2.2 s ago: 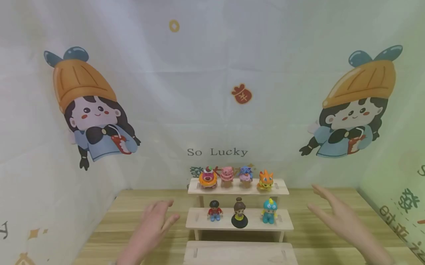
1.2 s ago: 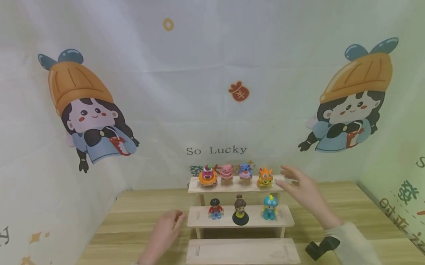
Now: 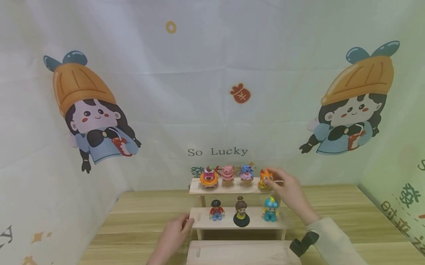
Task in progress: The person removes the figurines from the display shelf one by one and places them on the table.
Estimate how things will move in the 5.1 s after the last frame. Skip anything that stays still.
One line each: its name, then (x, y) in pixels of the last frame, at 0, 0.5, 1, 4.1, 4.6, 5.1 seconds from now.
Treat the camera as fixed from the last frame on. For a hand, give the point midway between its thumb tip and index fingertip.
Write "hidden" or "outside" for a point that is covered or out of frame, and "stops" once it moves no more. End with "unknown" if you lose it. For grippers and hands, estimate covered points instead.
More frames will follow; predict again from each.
orange spiky-headed figurine: (266, 179) (269, 180) (280, 190) hidden hidden hidden
right hand: (257, 171) (260, 173) (271, 182) unknown

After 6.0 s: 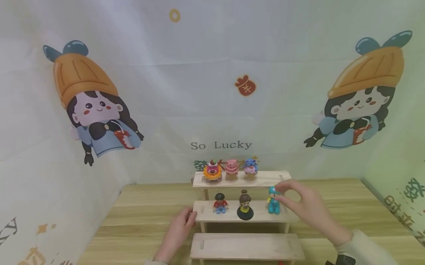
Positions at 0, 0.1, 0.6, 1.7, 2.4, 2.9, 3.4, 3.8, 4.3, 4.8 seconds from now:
blue Stitch ice cream figurine: (250, 169) (250, 169) (250, 169) (251, 169) (254, 174) (255, 193) (259, 226) (259, 250) (263, 264) hidden
right hand: (266, 190) (264, 184) (253, 166) (241, 160) (244, 165) (246, 184) (247, 213) (248, 236) (251, 255) (248, 263)

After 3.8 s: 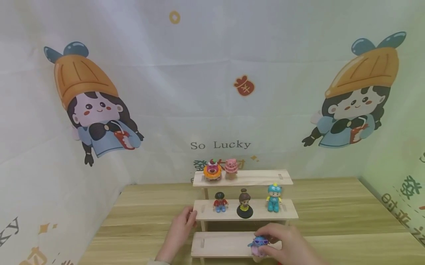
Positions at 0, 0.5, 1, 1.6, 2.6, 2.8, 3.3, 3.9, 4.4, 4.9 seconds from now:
blue Stitch ice cream figurine: (258, 247) (262, 261) hidden hidden hidden hidden hidden hidden hidden hidden
right hand: (247, 234) (251, 253) (248, 261) (248, 259) (246, 245) (244, 234) (241, 203) (237, 180) (233, 165) (227, 157)

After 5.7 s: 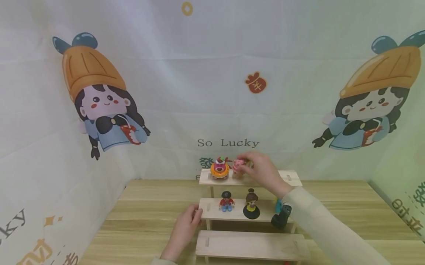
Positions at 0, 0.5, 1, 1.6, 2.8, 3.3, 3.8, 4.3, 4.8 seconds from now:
pink pig ice cream figurine: (238, 168) (240, 170) (246, 180) (247, 210) outside hidden hidden hidden hidden
right hand: (230, 161) (233, 162) (238, 172) (238, 201) (231, 259) outside outside (229, 251) (230, 228)

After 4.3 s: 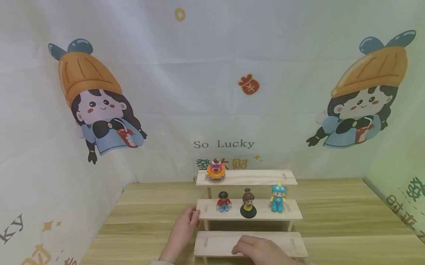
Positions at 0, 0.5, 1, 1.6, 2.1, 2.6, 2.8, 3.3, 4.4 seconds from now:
right hand: (226, 251) (227, 228) (225, 212) (223, 190) (220, 174) (214, 158) (211, 155) (206, 160) (208, 159)

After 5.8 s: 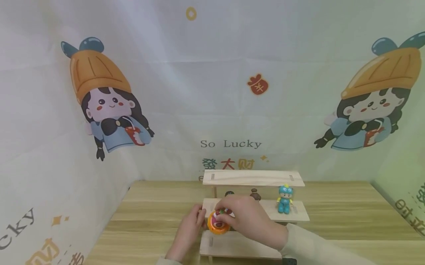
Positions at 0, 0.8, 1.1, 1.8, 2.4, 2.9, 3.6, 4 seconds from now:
pink bear orange donut figurine: (218, 222) (218, 262) hidden hidden (217, 260) (214, 262) (215, 264) hidden
right hand: (211, 210) (208, 254) (207, 260) (209, 257) (214, 248) (209, 254) (205, 256) (206, 263)

